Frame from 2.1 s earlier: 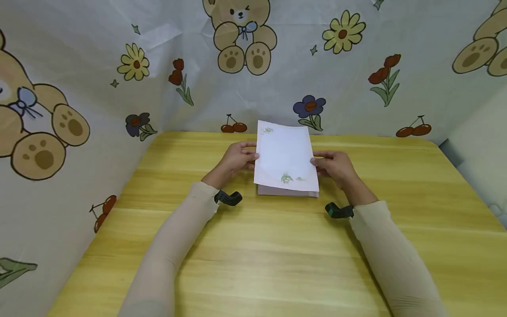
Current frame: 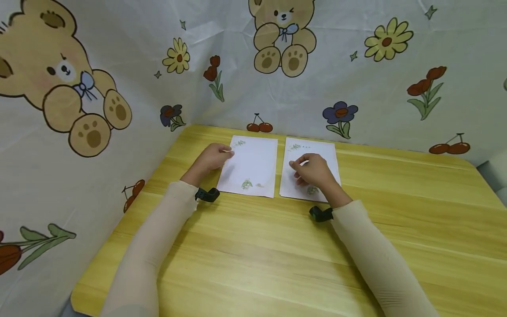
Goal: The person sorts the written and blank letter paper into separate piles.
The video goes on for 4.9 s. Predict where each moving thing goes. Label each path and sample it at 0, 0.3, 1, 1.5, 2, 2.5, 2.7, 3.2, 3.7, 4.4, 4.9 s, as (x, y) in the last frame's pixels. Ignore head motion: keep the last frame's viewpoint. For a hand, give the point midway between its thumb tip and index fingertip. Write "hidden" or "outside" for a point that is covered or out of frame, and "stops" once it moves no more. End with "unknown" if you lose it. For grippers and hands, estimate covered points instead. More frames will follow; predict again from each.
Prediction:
written floral letter paper: (310, 168) (310, 168) (310, 168) (310, 168) (313, 169) (314, 167) (313, 168) (315, 166) (317, 156) (351, 162) (379, 171)
left hand: (236, 151) (264, 151) (290, 153) (290, 155) (290, 155) (290, 155) (290, 156) (289, 155) (290, 153) (324, 166) (351, 178)
right hand: (296, 165) (328, 162) (349, 166) (347, 166) (349, 163) (345, 163) (344, 166) (346, 169) (347, 161) (383, 168) (413, 176)

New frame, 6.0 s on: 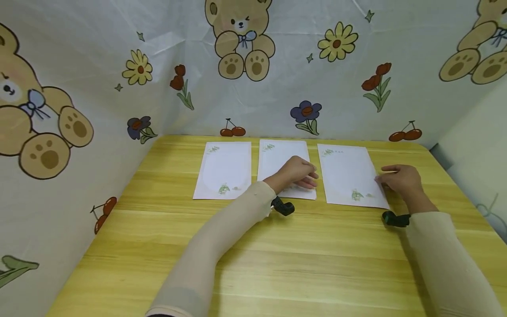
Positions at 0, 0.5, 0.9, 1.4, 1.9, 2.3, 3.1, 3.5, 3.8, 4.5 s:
left hand: (320, 169) (278, 154) (260, 155) (264, 158) stops
right hand: (384, 175) (340, 156) (318, 163) (319, 162) (318, 163) (317, 163) (319, 158) (316, 163) (317, 159) (314, 155)

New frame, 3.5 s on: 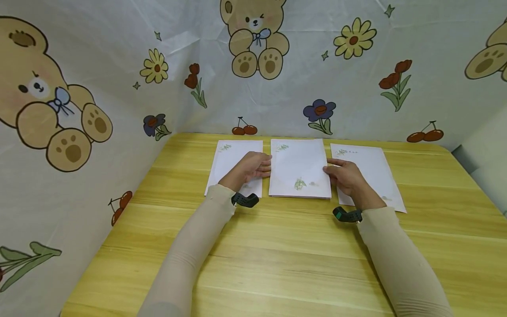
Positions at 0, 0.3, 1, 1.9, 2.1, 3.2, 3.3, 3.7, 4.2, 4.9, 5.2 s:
blank floral letter paper: (299, 167) (300, 166) (301, 164) (291, 158) (286, 157) (235, 162) stops
left hand: (274, 157) (272, 156) (276, 158) (272, 154) (265, 154) (216, 154) (216, 155) (216, 159) (212, 152) (279, 154) (279, 155)
right hand: (329, 163) (330, 158) (327, 154) (320, 158) (316, 163) (265, 165) (264, 165) (265, 166) (286, 161) (338, 162) (337, 163)

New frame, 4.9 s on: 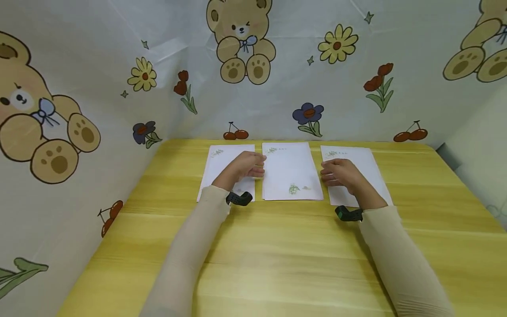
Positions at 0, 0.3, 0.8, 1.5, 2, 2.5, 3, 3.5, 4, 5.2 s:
written floral letter paper: (292, 170) (291, 171) (292, 170) (290, 170) (293, 159) (301, 154) (334, 155) (360, 167) (357, 175) (353, 176)
left hand: (269, 157) (270, 158) (268, 160) (268, 160) (265, 157) (278, 157) (311, 159) (336, 171) (335, 173) (317, 161)
right hand: (327, 163) (326, 164) (325, 162) (319, 167) (322, 163) (332, 156) (368, 156) (393, 169) (393, 176) unknown

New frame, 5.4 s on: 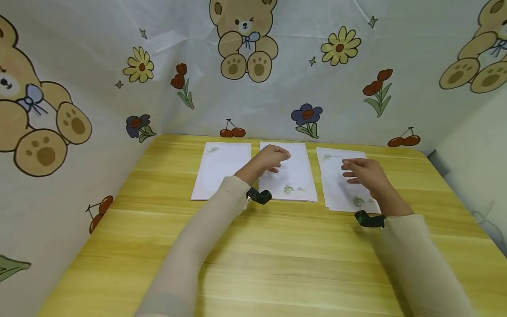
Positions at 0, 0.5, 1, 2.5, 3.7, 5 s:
blank floral letter paper: (288, 170) (288, 170) (288, 170) (286, 170) (281, 159) (225, 166)
left hand: (293, 155) (266, 154) (266, 155) (267, 156) (257, 156) (204, 160)
right hand: (348, 162) (318, 161) (320, 159) (318, 161) (309, 158) (253, 168)

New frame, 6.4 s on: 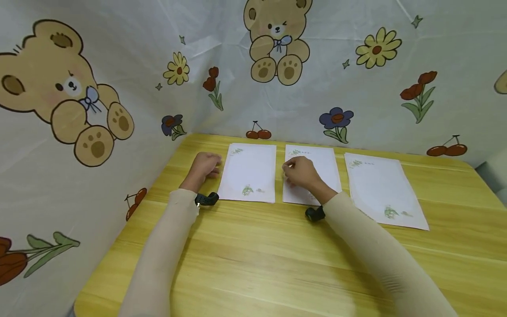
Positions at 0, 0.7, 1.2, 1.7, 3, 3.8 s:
written floral letter paper: (313, 173) (313, 173) (313, 173) (313, 173) (318, 167) (360, 169)
left hand: (224, 157) (277, 160) (285, 163) (287, 164) (289, 162) (334, 172)
right hand: (287, 167) (341, 167) (348, 170) (347, 171) (350, 170) (394, 175)

